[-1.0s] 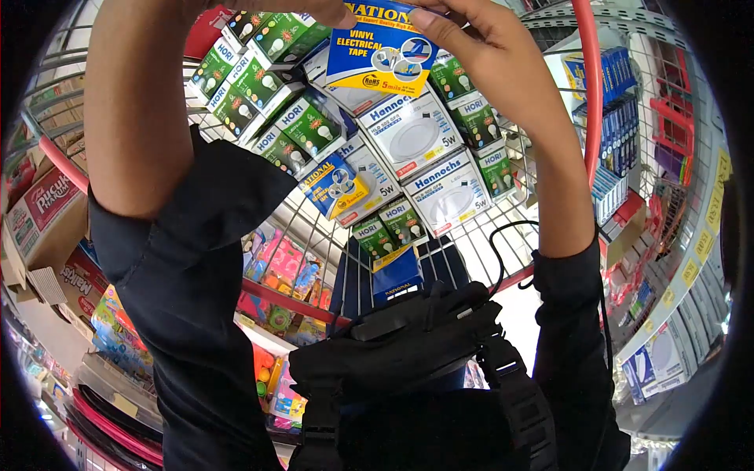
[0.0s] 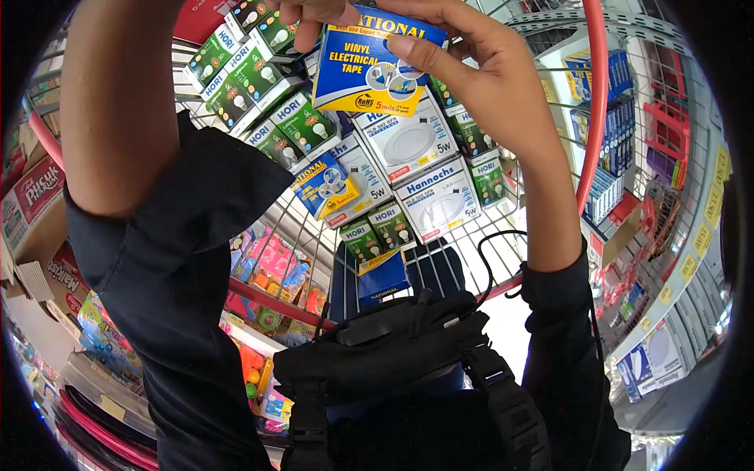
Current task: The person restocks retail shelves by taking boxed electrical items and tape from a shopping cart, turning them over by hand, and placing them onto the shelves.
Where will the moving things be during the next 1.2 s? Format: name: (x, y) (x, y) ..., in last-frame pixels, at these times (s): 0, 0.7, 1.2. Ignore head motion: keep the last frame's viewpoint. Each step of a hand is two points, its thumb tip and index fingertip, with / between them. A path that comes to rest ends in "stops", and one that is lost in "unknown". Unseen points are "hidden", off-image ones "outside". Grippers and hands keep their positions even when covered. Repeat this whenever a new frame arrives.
blue and yellow vinyl electrical tape box: (375, 64) (698, 112) (601, 94)
left hand: (356, 12)/(327, 30) outside outside

